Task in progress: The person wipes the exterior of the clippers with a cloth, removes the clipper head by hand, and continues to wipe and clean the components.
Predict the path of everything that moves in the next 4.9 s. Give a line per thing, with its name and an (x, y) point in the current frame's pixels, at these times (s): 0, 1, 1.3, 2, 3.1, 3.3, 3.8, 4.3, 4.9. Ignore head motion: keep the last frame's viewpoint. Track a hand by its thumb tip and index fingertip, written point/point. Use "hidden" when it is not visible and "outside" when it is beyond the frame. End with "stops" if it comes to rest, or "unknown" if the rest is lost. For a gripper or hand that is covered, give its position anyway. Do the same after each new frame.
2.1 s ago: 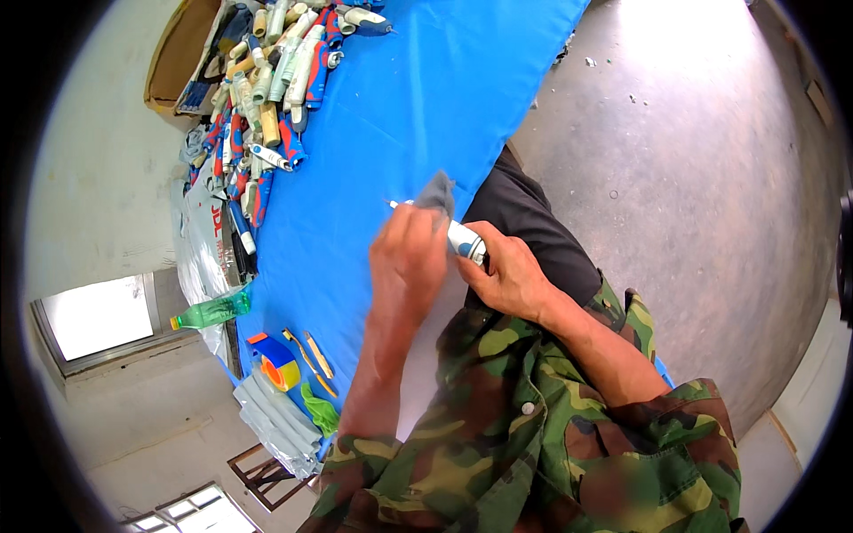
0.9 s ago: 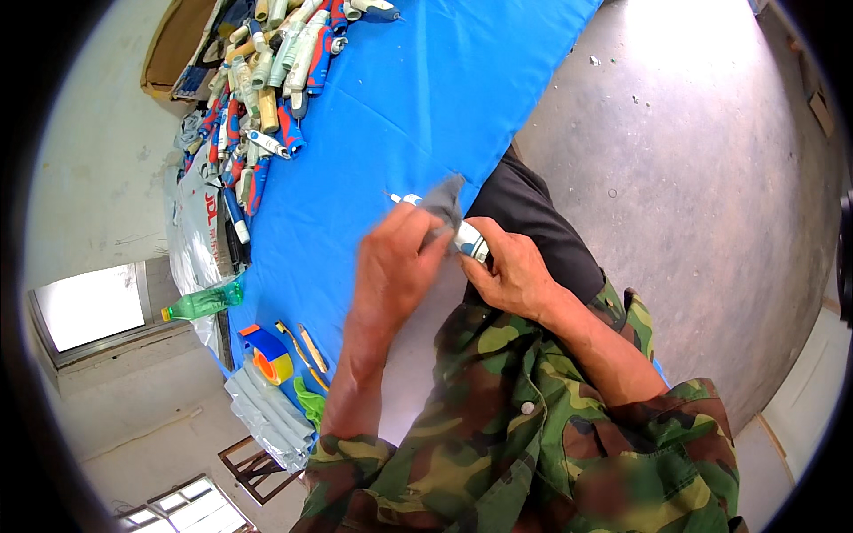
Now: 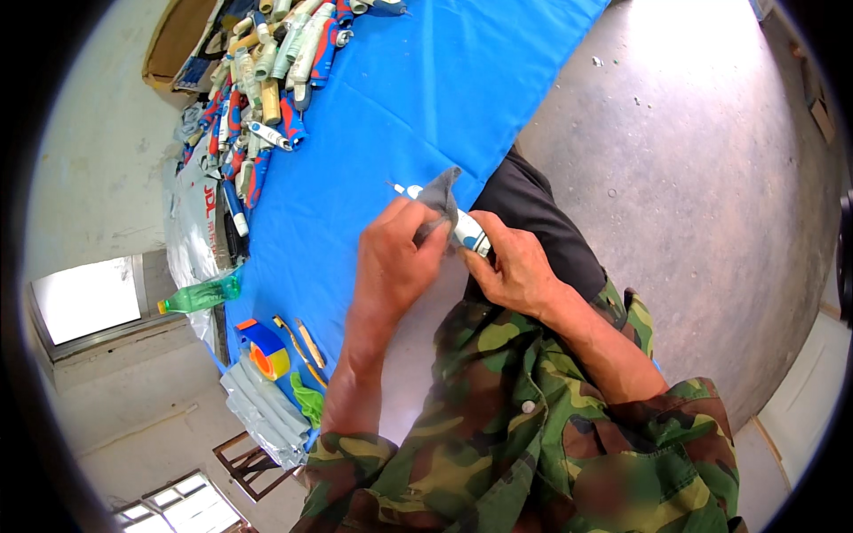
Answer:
blue and white electric toothbrush-style handle (clippers): (461, 224) (454, 229) (444, 223) (445, 225) (453, 241) (440, 233) (453, 241) (437, 237) (435, 236)
gray wiping cloth: (439, 199) (428, 201) (418, 195) (419, 195) (432, 201) (421, 198) (428, 205) (406, 210) (405, 212)
left hand: (440, 224)/(432, 223) (434, 224)/(424, 229) (425, 221)/(415, 225) (429, 221)/(417, 224) (434, 228)/(422, 227) (424, 224)/(414, 225) (430, 233)/(419, 231) (412, 230)/(403, 233) (410, 230)/(402, 230)
right hand: (463, 256)/(467, 225) (466, 256)/(463, 227) (466, 258)/(465, 230) (468, 257)/(461, 224) (471, 260)/(461, 231) (471, 262)/(459, 230) (469, 262)/(460, 233) (455, 271)/(461, 228) (457, 273)/(462, 233)

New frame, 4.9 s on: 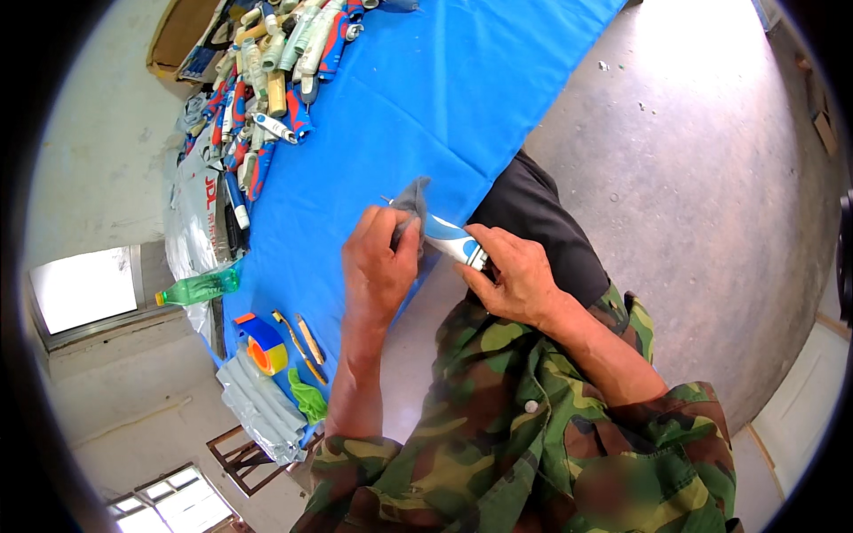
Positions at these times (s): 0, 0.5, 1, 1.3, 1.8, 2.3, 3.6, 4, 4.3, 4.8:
blue and white electric toothbrush-style handle (clippers): (441, 233) (458, 245) (450, 237) (423, 226) (437, 230) (461, 232) (468, 216) (448, 202) (475, 216) (479, 219)
gray wiping cloth: (412, 208) (438, 212) (426, 212) (458, 212) (417, 193) (442, 206) (437, 186) (461, 201) (445, 190) (447, 194)
left hand: (416, 226)/(408, 226) (440, 241)/(432, 237) (432, 236)/(422, 225) (471, 253)/(472, 238) (405, 212)/(402, 205) (430, 237)/(426, 219) (427, 226)/(427, 204) (457, 247)/(461, 226) (437, 231)/(438, 208) (446, 242)/(450, 218)
right hand: (462, 270)/(468, 231) (465, 270)/(466, 230) (465, 267)/(464, 228) (472, 268)/(470, 228) (467, 262)/(468, 223) (472, 260)/(471, 217) (489, 232)/(483, 221) stops

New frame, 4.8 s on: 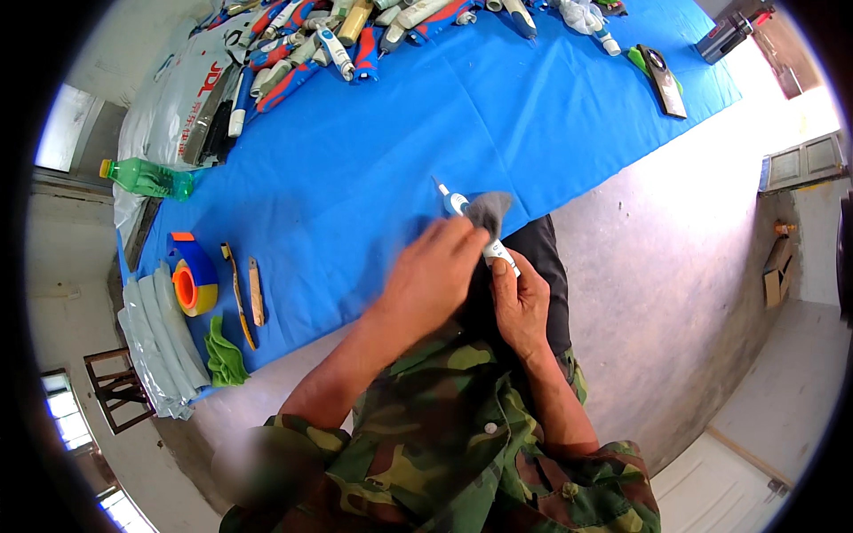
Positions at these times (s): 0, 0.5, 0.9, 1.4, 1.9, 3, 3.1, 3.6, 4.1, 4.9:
blue and white electric toothbrush-style handle (clippers): (492, 245) (465, 214) (462, 210) (483, 243) (481, 245) (468, 239) (479, 254) (480, 258) (467, 242) (451, 251)
gray wiping cloth: (488, 212) (498, 230) (491, 226) (487, 218) (482, 209) (472, 201) (482, 219) (476, 223) (464, 205) (451, 212)
left hand: (463, 254)/(481, 235) (465, 265)/(482, 244) (459, 257)/(476, 241) (446, 246)/(473, 224) (452, 251)/(481, 228) (438, 239)/(469, 220) (455, 259)/(486, 242) (448, 265)/(480, 241) (439, 252)/(469, 228) (414, 244)/(446, 220)
right hand: (495, 261)/(488, 248) (495, 258)/(484, 250) (491, 259)/(484, 252) (490, 256)/(480, 258) (475, 264)/(480, 252) (468, 271)/(478, 255) (469, 272)/(479, 256) (468, 273)/(478, 255) (467, 275)/(479, 256) (466, 289)/(478, 251)

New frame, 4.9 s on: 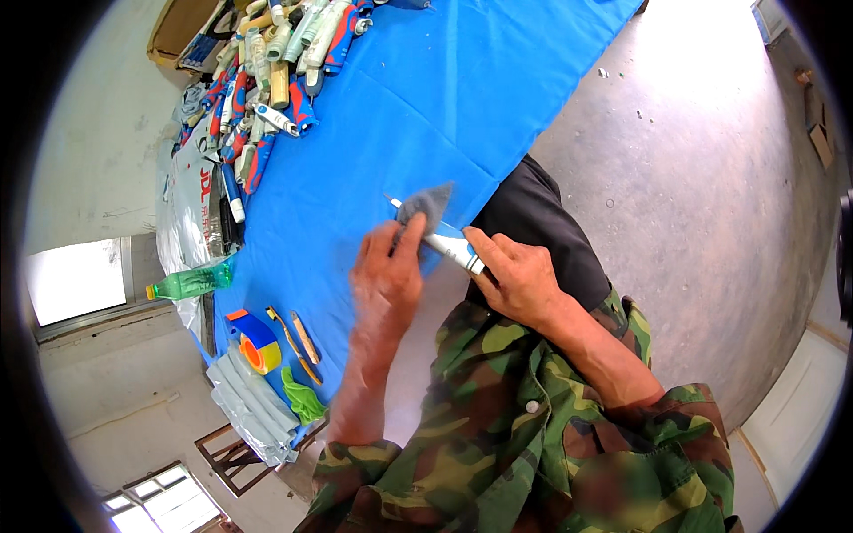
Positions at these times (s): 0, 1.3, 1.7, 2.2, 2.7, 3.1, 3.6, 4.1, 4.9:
gray wiping cloth: (425, 208) (417, 227) (429, 225) (446, 251) (464, 246) (436, 278) (463, 287) (449, 280) (469, 246)
left hand: (406, 250)/(421, 218) (419, 247)/(406, 215) (422, 245)/(427, 230) (421, 264)/(435, 240) (450, 260)/(459, 244) (412, 268)/(424, 248) (448, 262)/(458, 247) (425, 267)/(433, 255) (460, 264)/(470, 251)

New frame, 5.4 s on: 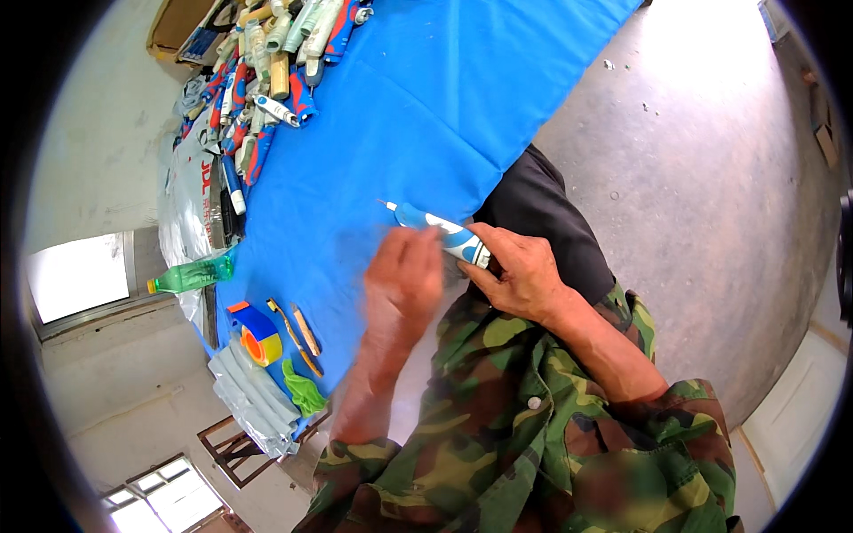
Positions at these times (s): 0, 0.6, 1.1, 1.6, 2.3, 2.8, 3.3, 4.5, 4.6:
gray wiping cloth: (449, 270) (440, 269) (439, 265) (471, 280) (464, 275) (438, 258) (457, 271) (474, 287) (476, 284)
left hand: (431, 244)/(433, 232) (405, 222)/(405, 225) (406, 216)/(407, 211) (458, 246)/(462, 238) (447, 239)/(450, 234) (412, 227)/(414, 222) (440, 243)/(444, 235) (454, 249)/(459, 241) (460, 251)/(466, 240)

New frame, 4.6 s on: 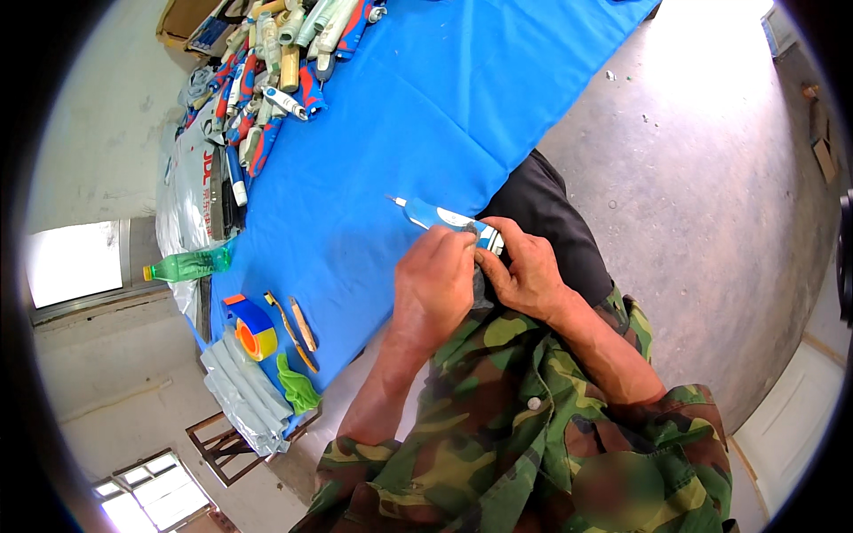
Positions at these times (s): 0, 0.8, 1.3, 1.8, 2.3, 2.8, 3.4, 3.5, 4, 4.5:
blue and white electric toothbrush-style handle (clippers): (452, 221) (452, 217) (452, 221) (447, 222) (444, 211) (439, 219) (460, 225) (458, 215) (522, 220) (497, 271)
gray wiping cloth: (480, 281) (489, 235) (467, 269) (451, 259) (479, 220) (478, 229) (459, 263) (443, 253) (412, 283) (406, 298)
left hand: (465, 248)/(471, 238) (475, 242)/(482, 234) (450, 244)/(457, 233) (436, 237)/(440, 226) (475, 241)/(484, 228) (473, 249)/(482, 237) (444, 216)/(446, 212) (414, 225)/(415, 221) (371, 267)/(370, 261) (367, 288)/(365, 281)
right hand: (476, 255)/(482, 225) (479, 256)/(481, 226) (478, 258)/(477, 226) (475, 258)/(476, 222) (480, 258)/(478, 222) (477, 255)/(472, 223) (476, 248)/(475, 216) (482, 241)/(482, 209) (522, 222)/(514, 181) (495, 286)/(483, 242)

